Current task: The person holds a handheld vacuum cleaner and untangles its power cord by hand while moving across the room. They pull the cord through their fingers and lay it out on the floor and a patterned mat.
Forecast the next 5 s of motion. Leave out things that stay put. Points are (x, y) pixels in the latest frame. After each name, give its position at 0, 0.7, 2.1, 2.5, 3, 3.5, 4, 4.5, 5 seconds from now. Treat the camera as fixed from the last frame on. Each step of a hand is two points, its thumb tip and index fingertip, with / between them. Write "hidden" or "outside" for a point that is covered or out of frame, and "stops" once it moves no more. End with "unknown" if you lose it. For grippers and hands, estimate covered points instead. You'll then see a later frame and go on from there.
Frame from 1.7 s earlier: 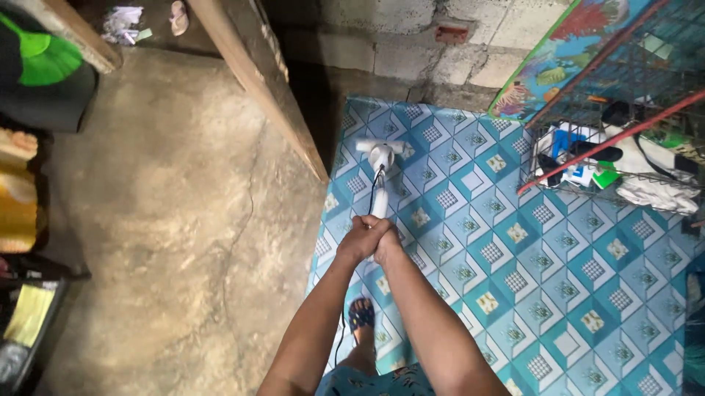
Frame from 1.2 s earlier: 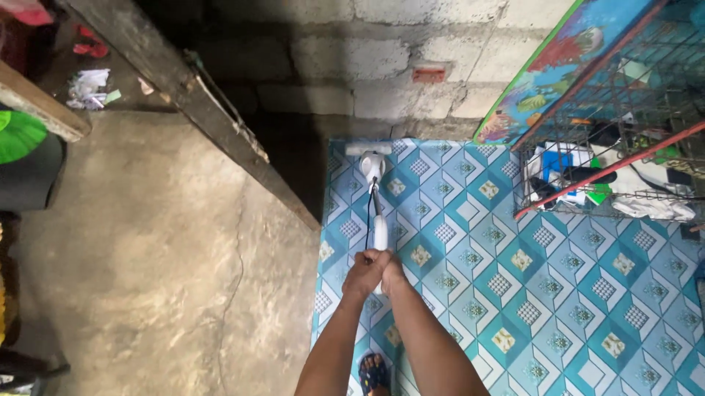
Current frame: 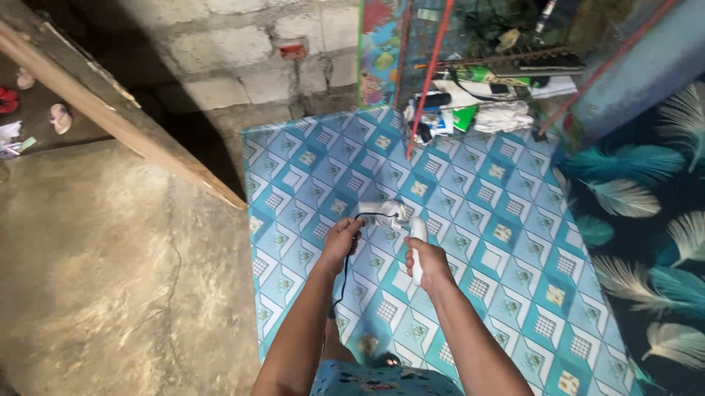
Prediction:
white stick vacuum cleaner: (401, 223) (406, 149) (363, 140) (356, 220) (377, 233) (329, 237) (286, 256) (366, 262) (377, 271)
black power cord: (352, 229) (356, 179) (355, 215) (413, 284) (419, 321) (394, 334) (381, 306) (460, 323) (471, 309)
left hand: (359, 219)/(362, 228) (354, 182)/(357, 191) (355, 217)/(362, 222) (419, 283)/(425, 287) (425, 324)/(430, 326) (399, 338)/(407, 334) (386, 308)/(390, 307) (467, 325)/(471, 320) (478, 305)/(477, 303)
right hand: (407, 240)/(405, 244) (407, 175)/(409, 183) (358, 114)/(361, 114) (373, 230)/(378, 229) (387, 210)/(388, 206) (339, 211)/(341, 207) (327, 220)/(324, 219) (365, 221)/(357, 218) (372, 232)/(347, 245)

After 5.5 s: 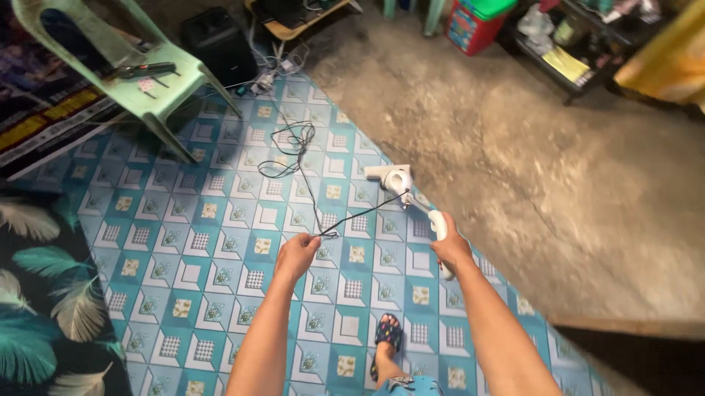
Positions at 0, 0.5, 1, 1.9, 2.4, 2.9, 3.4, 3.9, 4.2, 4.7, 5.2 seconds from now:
white stick vacuum cleaner: (408, 195) (408, 176) (366, 117) (321, 70) (365, 114) (387, 133) (366, 137) (327, 71) (327, 70) (357, 131) (349, 201)
black power cord: (319, 234) (292, 171) (268, 131) (280, 141) (302, 155) (428, 99) (404, 81) (397, 76) (379, 109) (428, 122) (415, 115)
left hand: (319, 238)/(315, 242) (287, 171)/(282, 181) (266, 135)/(261, 147) (283, 146)/(278, 151) (307, 159)/(301, 164) (417, 114)/(411, 103) (373, 130)/(347, 116) (336, 120)/(327, 97) (339, 106)/(325, 98) (350, 162)/(335, 160) (326, 227)/(316, 237)
right hand: (433, 245)/(444, 212) (453, 206)/(438, 172) (403, 141)/(394, 114) (361, 107)/(358, 80) (404, 139)/(397, 120) (420, 100)/(407, 112) (426, 57)/(427, 56) (408, 88)/(411, 81) (387, 117)/(393, 111) (423, 78)/(417, 91) (419, 84)/(420, 73)

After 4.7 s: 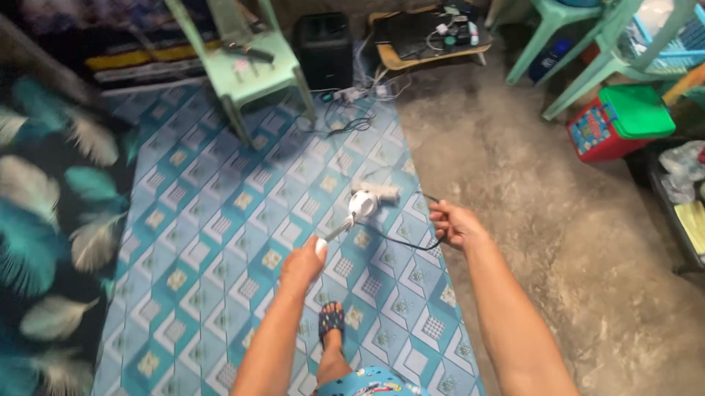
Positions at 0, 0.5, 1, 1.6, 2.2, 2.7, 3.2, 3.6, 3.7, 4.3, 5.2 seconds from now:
white stick vacuum cleaner: (350, 221) (296, 299) (258, 274) (247, 186) (247, 177) (221, 258) (175, 318) (156, 276) (154, 259) (157, 206) (138, 129)
black power cord: (434, 244) (412, 241) (370, 241) (335, 217) (326, 197) (288, 212) (255, 238) (233, 214) (222, 209) (236, 181) (197, 105)
left hand: (324, 252)/(315, 240) (252, 319)/(242, 320) (254, 295)/(244, 293) (252, 214)/(240, 212) (263, 216)/(250, 211) (212, 288)/(211, 297) (175, 353)/(169, 352) (162, 324)/(164, 320) (161, 306)/(160, 300) (168, 240)/(154, 238) (148, 155)/(145, 162)
right hand: (449, 197)/(438, 206) (429, 212)/(437, 200) (378, 226)/(374, 221) (342, 221)/(344, 225) (332, 201)/(338, 206) (294, 216)/(297, 224) (257, 242)/(259, 249) (233, 219)/(234, 226) (221, 215)/(223, 221) (236, 188)/(238, 194) (194, 113)/(198, 115)

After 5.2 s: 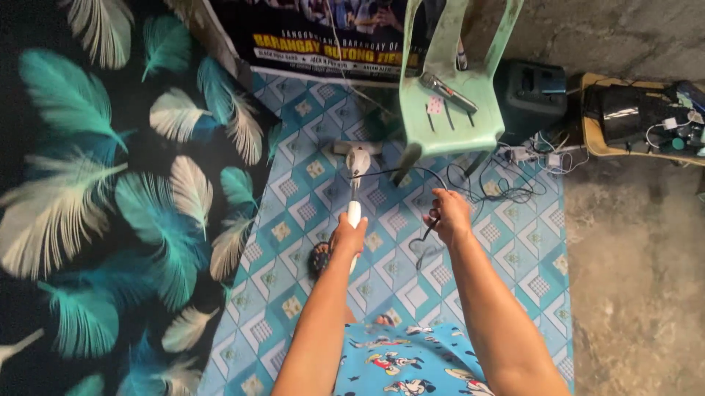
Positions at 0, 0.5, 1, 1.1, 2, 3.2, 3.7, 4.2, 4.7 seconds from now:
white stick vacuum cleaner: (356, 181) (347, 118) (337, 111) (338, 115) (328, 200) (315, 147) (314, 143) (335, 228) (347, 277)
black power cord: (442, 184) (427, 137) (418, 154) (416, 151) (410, 201) (380, 226) (380, 204) (372, 248) (413, 278)
left hand: (366, 219)/(352, 218) (357, 155)/(343, 155) (341, 155)/(329, 158) (341, 159)/(329, 163) (302, 219)/(291, 231) (325, 188)/(320, 184) (328, 193)/(327, 195) (343, 259)/(347, 268) (346, 315)/(346, 317)
right hand: (436, 192)/(437, 194) (426, 149)/(422, 146) (422, 156)/(414, 160) (422, 155)/(414, 158) (412, 208)/(410, 209) (383, 233)/(387, 226) (383, 218)/(379, 212) (379, 266)/(374, 253) (419, 299)/(416, 281)

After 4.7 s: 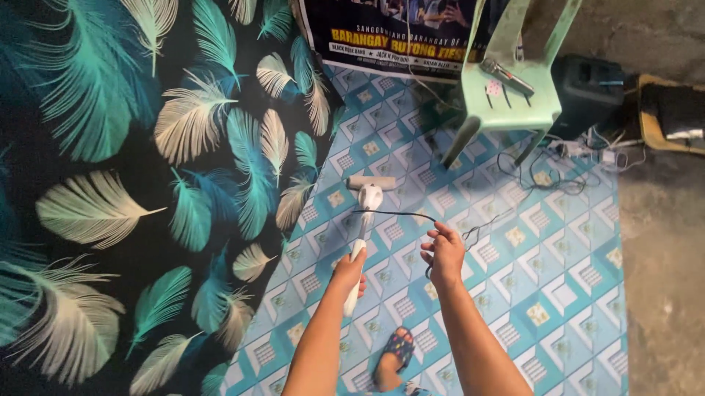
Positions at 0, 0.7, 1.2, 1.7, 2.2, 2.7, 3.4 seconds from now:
white stick vacuum cleaner: (368, 216) (353, 276) (355, 237) (367, 167) (368, 189) (361, 275) (378, 258)
black power cord: (433, 220) (424, 283) (439, 277) (456, 220) (466, 224) (462, 277) (495, 275)
left hand: (365, 249)/(363, 258) (347, 322)/(345, 326) (354, 280)/(351, 290) (367, 205)/(363, 217) (361, 236)/(358, 247) (352, 321)/(348, 327) (368, 322)/(360, 309)
right hand: (438, 240)/(436, 225) (425, 301)/(428, 285) (439, 291)/(441, 280) (454, 236)/(457, 224) (463, 240)/(468, 228) (461, 297)/(471, 282) (491, 294)/(507, 281)

